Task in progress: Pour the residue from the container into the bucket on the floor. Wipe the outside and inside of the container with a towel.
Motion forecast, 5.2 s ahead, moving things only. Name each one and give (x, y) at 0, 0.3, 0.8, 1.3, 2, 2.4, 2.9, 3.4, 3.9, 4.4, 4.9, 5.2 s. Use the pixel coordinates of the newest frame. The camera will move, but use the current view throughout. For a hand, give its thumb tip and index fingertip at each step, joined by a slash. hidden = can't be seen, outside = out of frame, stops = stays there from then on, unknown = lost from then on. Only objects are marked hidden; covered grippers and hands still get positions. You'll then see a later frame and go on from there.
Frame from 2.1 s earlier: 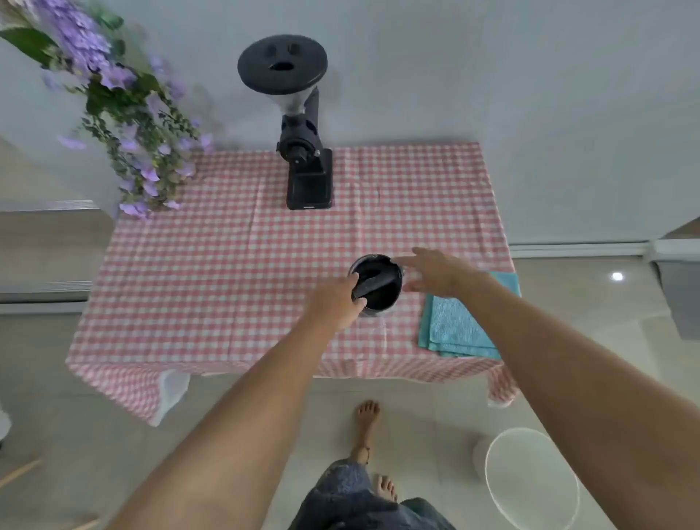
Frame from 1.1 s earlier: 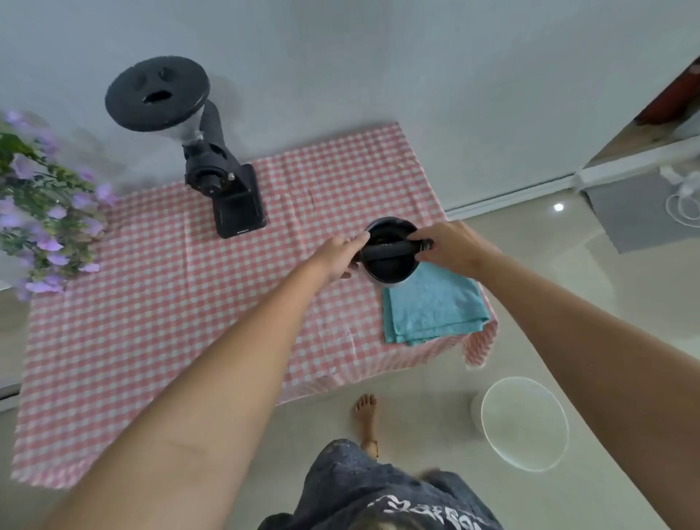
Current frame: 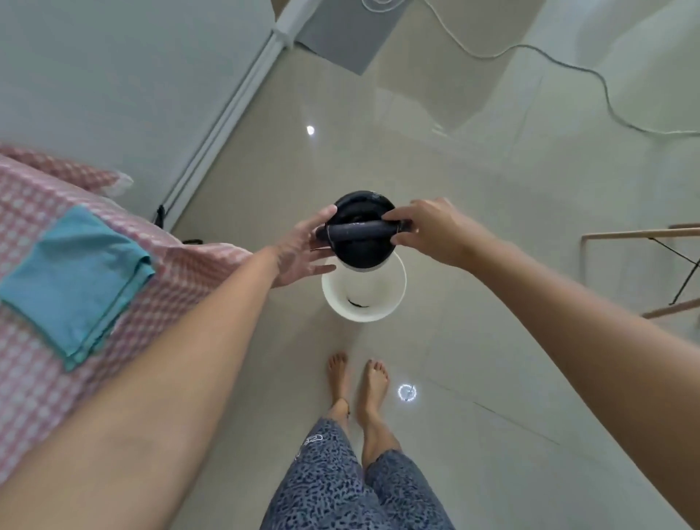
black knock box container: (362, 231) (378, 248) (374, 262) (358, 261) (367, 264) (364, 261) (364, 263) (362, 265) (373, 269) (367, 260) (233, 263) (34, 302)
left hand: (339, 213)/(348, 233) (362, 238)/(364, 247) (363, 259)/(364, 262) (364, 278)/(342, 255) (365, 286)/(349, 254) (360, 284)/(351, 252) (359, 283)/(353, 252) (363, 287)/(349, 253) (362, 261)/(359, 269) (367, 254)/(365, 241) (221, 254)/(219, 243) outside/(10, 301)
right hand: (396, 233)/(384, 218) (401, 252)/(392, 238) (394, 266)/(386, 254) (401, 296)/(404, 282) (394, 302)/(404, 279) (395, 300)/(404, 278) (394, 301)/(404, 278) (396, 298)/(403, 276) (391, 269)/(385, 260) (386, 242)/(381, 234) (233, 225)/(218, 208) (95, 267)/(93, 223)

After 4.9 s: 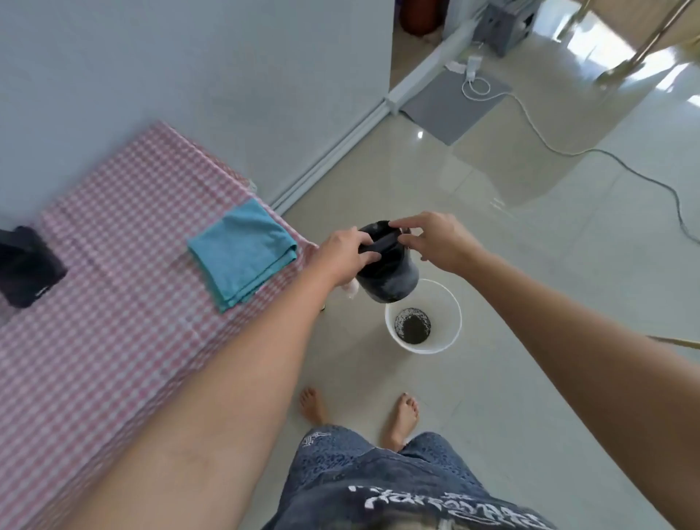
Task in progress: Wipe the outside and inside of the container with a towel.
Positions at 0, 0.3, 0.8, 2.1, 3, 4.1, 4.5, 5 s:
black knock box container: (386, 262) (258, 253) (109, 265) (42, 254) outside outside outside outside
teal towel: (243, 252) (243, 252) (243, 252) (76, 205) outside outside outside outside
left hand: (379, 254)/(374, 247) (242, 251)/(242, 249) (83, 265)/(89, 267) (4, 257)/(25, 268) outside outside outside outside
right hand: (403, 237)/(391, 225) (311, 241)/(310, 215) (246, 259)/(258, 236) (49, 188)/(35, 188) outside outside outside outside

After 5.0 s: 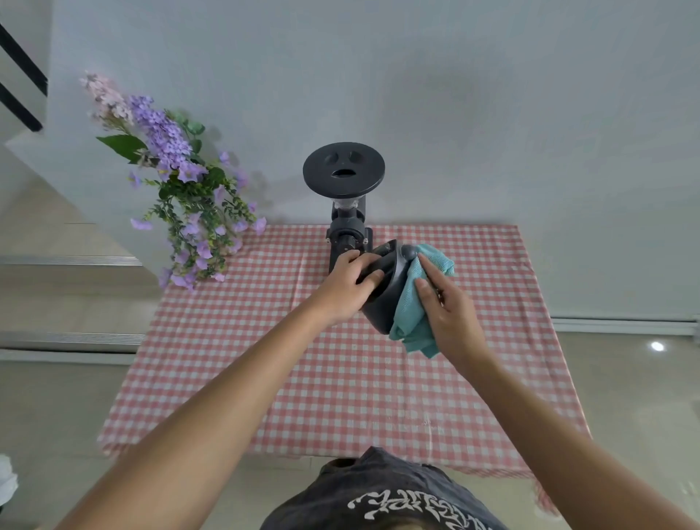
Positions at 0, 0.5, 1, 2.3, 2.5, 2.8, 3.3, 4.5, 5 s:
black knock box container: (387, 286) (395, 294) (377, 281) (367, 274) (358, 264) (362, 264) (364, 244) (367, 231) (371, 237)
teal towel: (418, 301) (426, 275) (414, 308) (405, 289) (390, 273) (415, 281) (409, 272) (400, 271) (398, 294)
left hand: (380, 270)/(383, 264) (386, 278)/(389, 271) (371, 265)/(374, 260) (387, 244)/(388, 236) (375, 242)/(379, 251) (362, 232)/(369, 237) (367, 219)/(356, 219) (361, 210)/(363, 213) (345, 210)/(371, 214)
right hand: (419, 279)/(416, 255) (419, 259)/(407, 241) (411, 274)/(404, 250) (400, 258)/(396, 226) (378, 263)/(379, 240) (409, 252)/(394, 226) (407, 249)/(408, 212) (407, 244)/(412, 220) (411, 258)/(403, 233)

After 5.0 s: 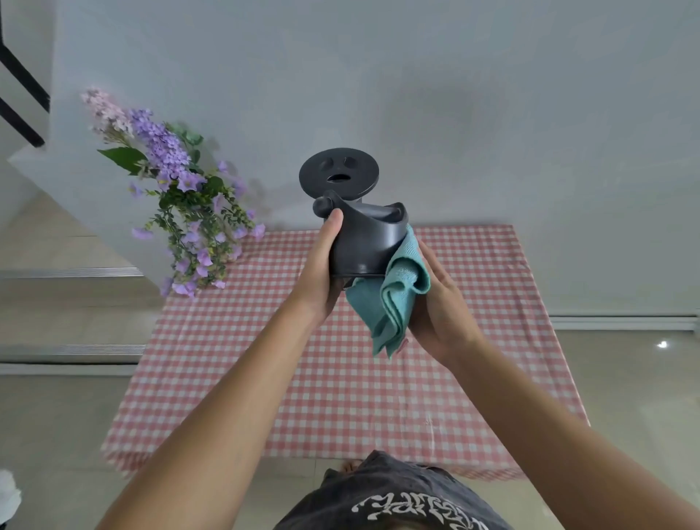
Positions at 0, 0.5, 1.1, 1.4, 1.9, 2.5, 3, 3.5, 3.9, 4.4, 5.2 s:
black knock box container: (365, 238) (367, 236) (368, 247) (372, 271) (365, 269) (369, 265) (382, 289) (370, 274) (378, 257) (396, 238) (445, 275)
teal towel: (394, 293) (398, 277) (415, 258) (427, 262) (404, 326) (421, 301) (423, 280) (422, 304) (443, 267) (444, 269) (493, 310)
left hand: (340, 212)/(366, 216) (384, 232)/(332, 178) (382, 258)/(351, 201) (387, 310)/(383, 217) (381, 311)/(366, 227) (392, 308)/(378, 218) (393, 326)/(388, 234) (393, 313)/(376, 223) (405, 273)/(364, 205) (418, 241)/(386, 217) (454, 261)/(439, 244)
right hand: (405, 257)/(397, 233) (403, 256)/(406, 229) (420, 244)/(414, 206) (417, 256)/(395, 244) (396, 286)/(379, 286) (408, 283)/(387, 281) (405, 277)/(390, 276) (406, 288)/(389, 272) (428, 284)/(425, 239) (436, 269)/(446, 234) (494, 293)/(485, 275)

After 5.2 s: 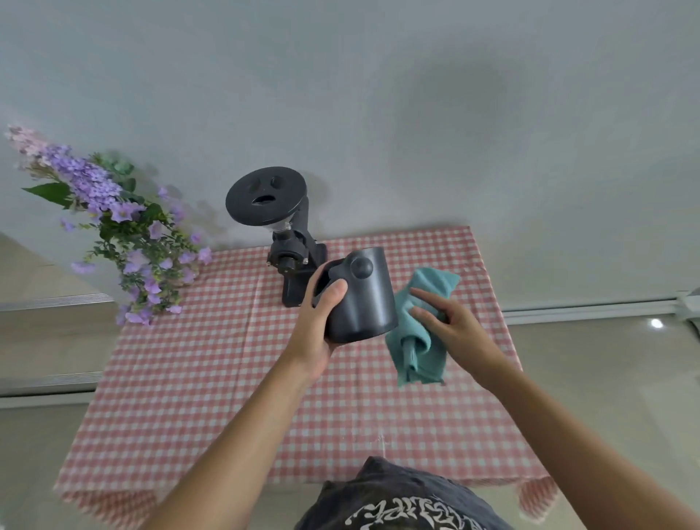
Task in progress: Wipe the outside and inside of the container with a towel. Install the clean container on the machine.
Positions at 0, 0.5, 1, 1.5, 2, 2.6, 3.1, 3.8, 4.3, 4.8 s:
black knock box container: (358, 296) (359, 325) (320, 322) (295, 319) (295, 324) stops
teal towel: (419, 326) (473, 385) (473, 385) (473, 385) (473, 385) (466, 383) (471, 381) (460, 366) (486, 371) (480, 313)
left hand: (355, 285)/(352, 264) (368, 333)/(345, 294) (307, 322)/(287, 293) (280, 340)/(272, 296) (280, 343)/(275, 303) (260, 401)/(261, 391) (321, 449)/(319, 440) (450, 333)/(451, 331) (483, 351)/(476, 350) (424, 321)/(425, 317)
right hand: (410, 311)/(407, 291) (436, 358)/(438, 345) (331, 322)/(336, 290) (306, 336)/(305, 290) (306, 335)/(301, 297) (448, 361)/(463, 348) (484, 398)/(489, 392) (477, 391)/(482, 384) (512, 331)/(505, 330) (533, 311)/(520, 310)

